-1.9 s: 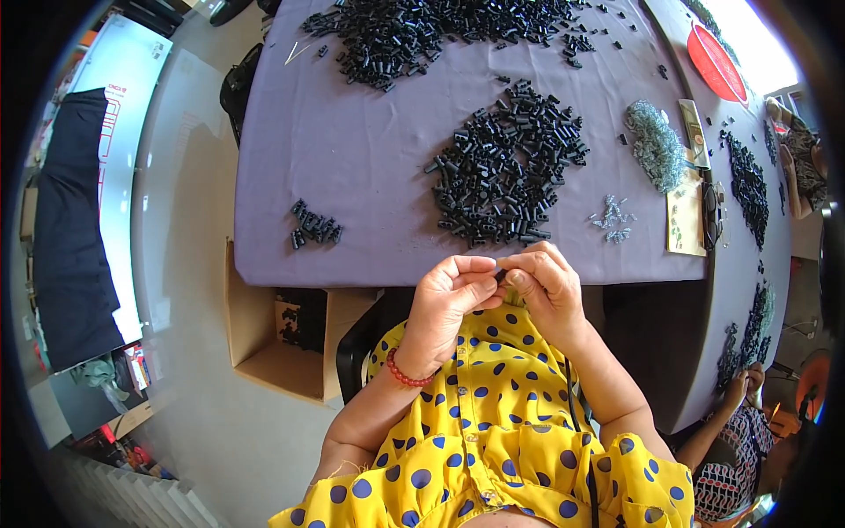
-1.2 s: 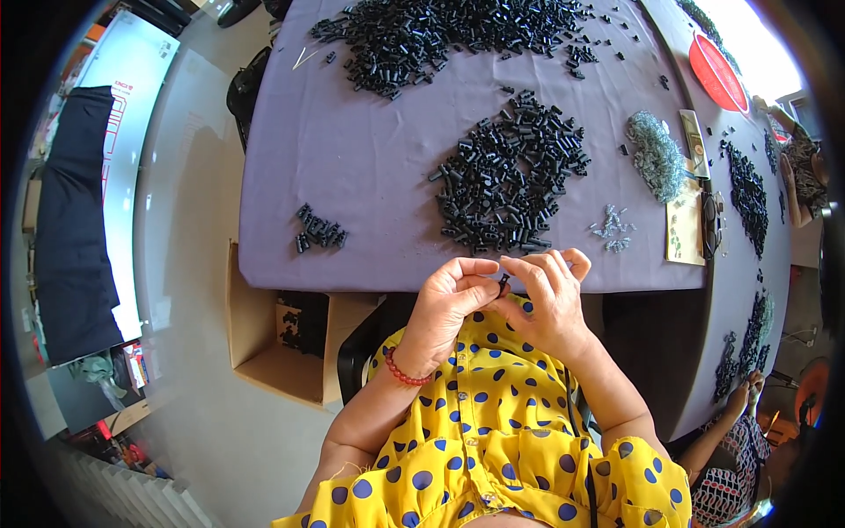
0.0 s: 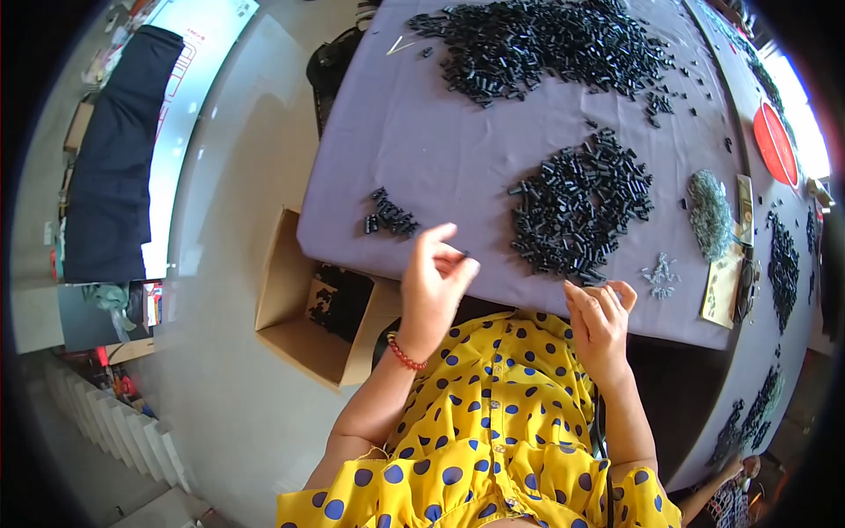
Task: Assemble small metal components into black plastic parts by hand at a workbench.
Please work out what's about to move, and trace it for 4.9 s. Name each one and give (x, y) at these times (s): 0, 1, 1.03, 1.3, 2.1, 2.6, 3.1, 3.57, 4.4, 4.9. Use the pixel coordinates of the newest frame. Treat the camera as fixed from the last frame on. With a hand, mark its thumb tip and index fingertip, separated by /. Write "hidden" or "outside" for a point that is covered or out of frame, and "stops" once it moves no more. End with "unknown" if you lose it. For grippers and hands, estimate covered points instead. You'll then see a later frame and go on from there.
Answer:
left hand: (472, 265)/(453, 231) (478, 244)/(473, 212) (490, 247)/(490, 215) (511, 249)/(513, 212) (506, 253)/(509, 220) (506, 251)/(511, 219) (507, 251)/(510, 220) (537, 298)/(538, 265) (543, 299)/(547, 277) (536, 305)/(541, 287)
right hand: (569, 304)/(569, 284) (566, 305)/(561, 293) (566, 305)/(561, 294) (593, 307)/(593, 294) (641, 300)/(647, 286) (627, 292)/(632, 292) (637, 285)/(639, 285) (593, 293)/(596, 292) (560, 307)/(562, 297) (553, 310)/(552, 296)

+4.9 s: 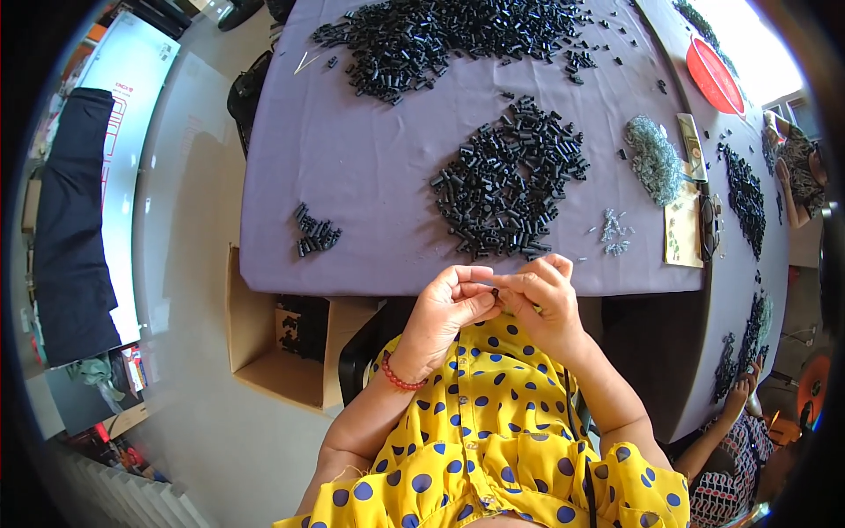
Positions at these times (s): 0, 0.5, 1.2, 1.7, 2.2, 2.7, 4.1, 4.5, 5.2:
small black plastic plunger: hidden hidden hidden (515, 268) (510, 272) (508, 275) (509, 278) stops
right hand: (504, 292)/(498, 279) (465, 246)/(457, 234) (517, 256)/(507, 252) (518, 266)/(509, 259) (517, 270)/(509, 262) (515, 272)/(505, 264) (514, 278)/(510, 274) stops

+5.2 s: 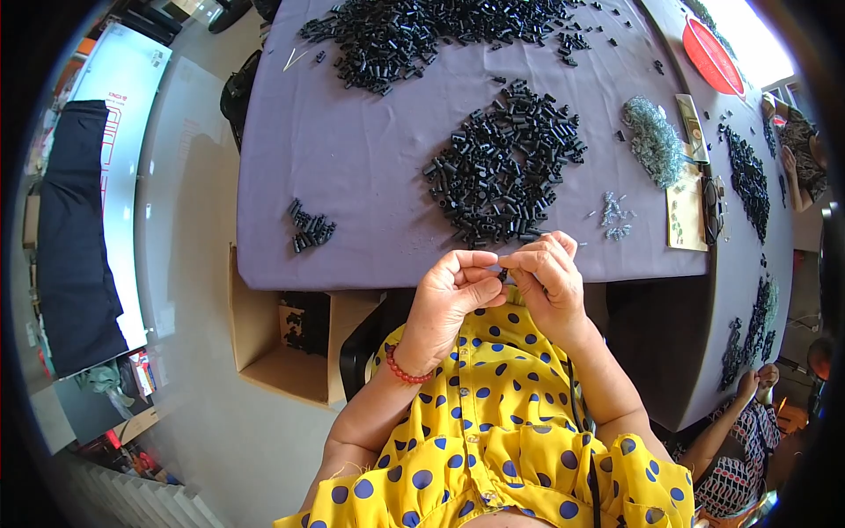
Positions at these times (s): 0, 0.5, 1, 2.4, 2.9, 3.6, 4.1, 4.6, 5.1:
black plastic barrel housing: (502, 276) (497, 270) (501, 276) (352, 237) hidden hidden hidden hidden hidden
left hand: (492, 279)/(491, 258) (485, 270)/(484, 250) (490, 272)/(494, 252) (363, 240)/(335, 215) (341, 232)/(307, 205) (463, 239)/(460, 208) (456, 241)/(453, 212) stops
right hand: (510, 267)/(507, 262) (500, 288)/(499, 257) (496, 291)/(496, 260) (523, 260)/(518, 239) (530, 256)/(521, 241) (567, 259)/(564, 244) (584, 249)/(586, 237) stops

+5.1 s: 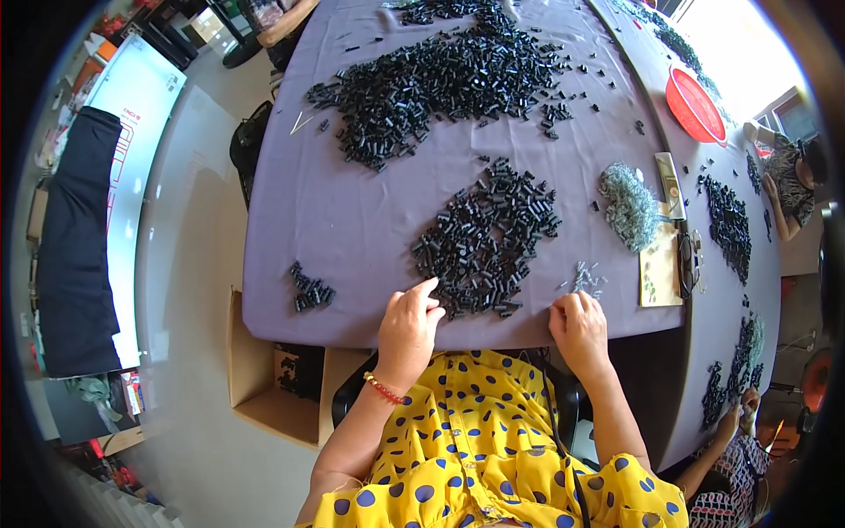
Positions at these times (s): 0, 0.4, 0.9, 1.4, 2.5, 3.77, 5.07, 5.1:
black plastic barrel housing: hidden hidden (465, 315) (465, 306) (483, 314) (468, 340) (465, 314) (465, 314)
small metal spring: hidden hidden (525, 290) (487, 302) hidden hidden hidden hidden
left hand: (439, 310)/(434, 283) (436, 312)/(432, 282) (457, 316)/(456, 284) (461, 306)/(471, 289) (470, 310)/(480, 306) (455, 337)/(463, 334) (452, 314)/(460, 308) (451, 313)/(459, 308)
right hand: (556, 309)/(562, 307) (556, 308)/(556, 295) (533, 299)/(529, 289) (496, 305)/(491, 297) (495, 314)/(487, 302) (491, 280)/(488, 264) (494, 307)/(483, 301) (492, 306)/(483, 301)

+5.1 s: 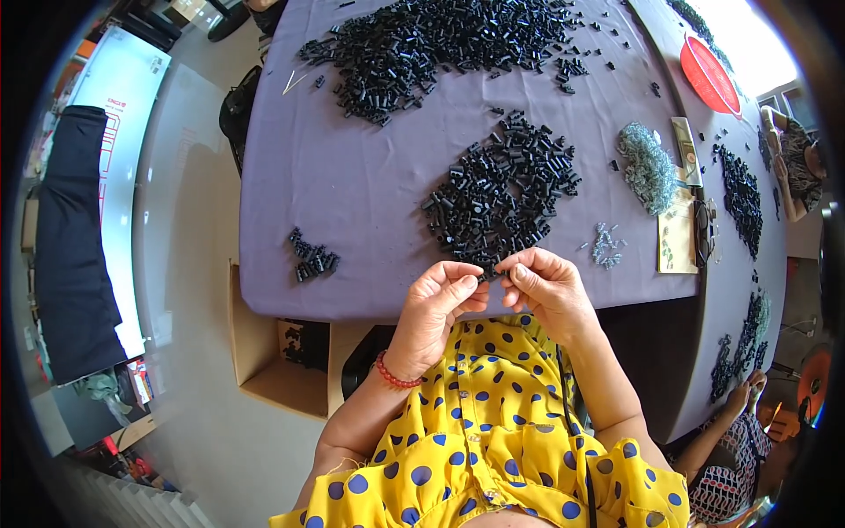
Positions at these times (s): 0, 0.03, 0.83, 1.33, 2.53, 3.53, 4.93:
black plastic barrel housing: (482, 277) (482, 277) (490, 281) (493, 280) (498, 286) (497, 284) (419, 272)
left hand: (468, 278)/(476, 271) (466, 277)/(475, 271) (477, 279)/(482, 273) (478, 281)/(484, 275) (485, 285)/(490, 277) (486, 277)/(490, 263) (424, 280)/(406, 250)
right hand: (513, 269)/(501, 264) (512, 269)/(501, 264) (511, 268)/(502, 265) (510, 268)/(501, 265) (503, 290)/(499, 268) (500, 295)/(497, 263) (509, 291)/(503, 264)

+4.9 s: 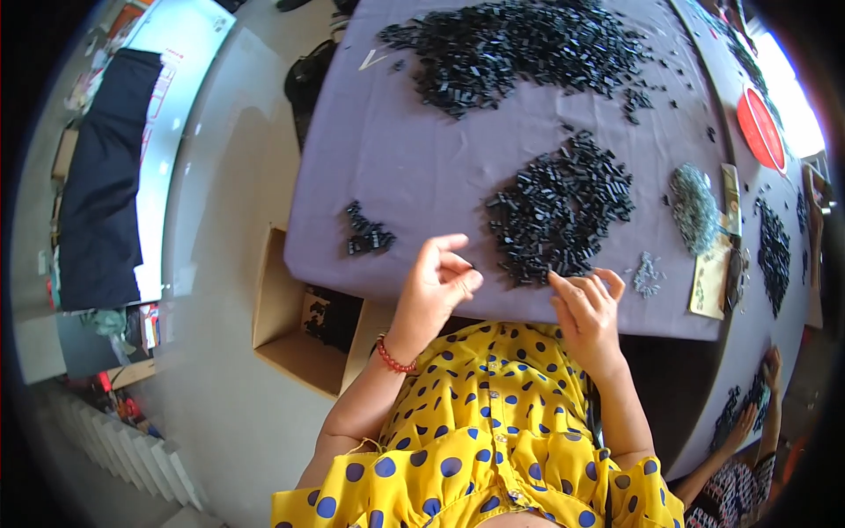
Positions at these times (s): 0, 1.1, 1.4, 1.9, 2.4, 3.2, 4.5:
left hand: (476, 274)/(463, 243) (501, 279)/(503, 268) (518, 285)/(520, 275) (530, 268)/(533, 259) (532, 282)/(541, 262) (538, 291)/(548, 280) (537, 298)/(537, 292)
right hand: (554, 301)/(554, 273) (568, 305)/(565, 291) (570, 313)/(568, 300) (575, 315)/(574, 301) (628, 272)/(633, 268) (575, 294)/(580, 297) (555, 305)/(556, 293)

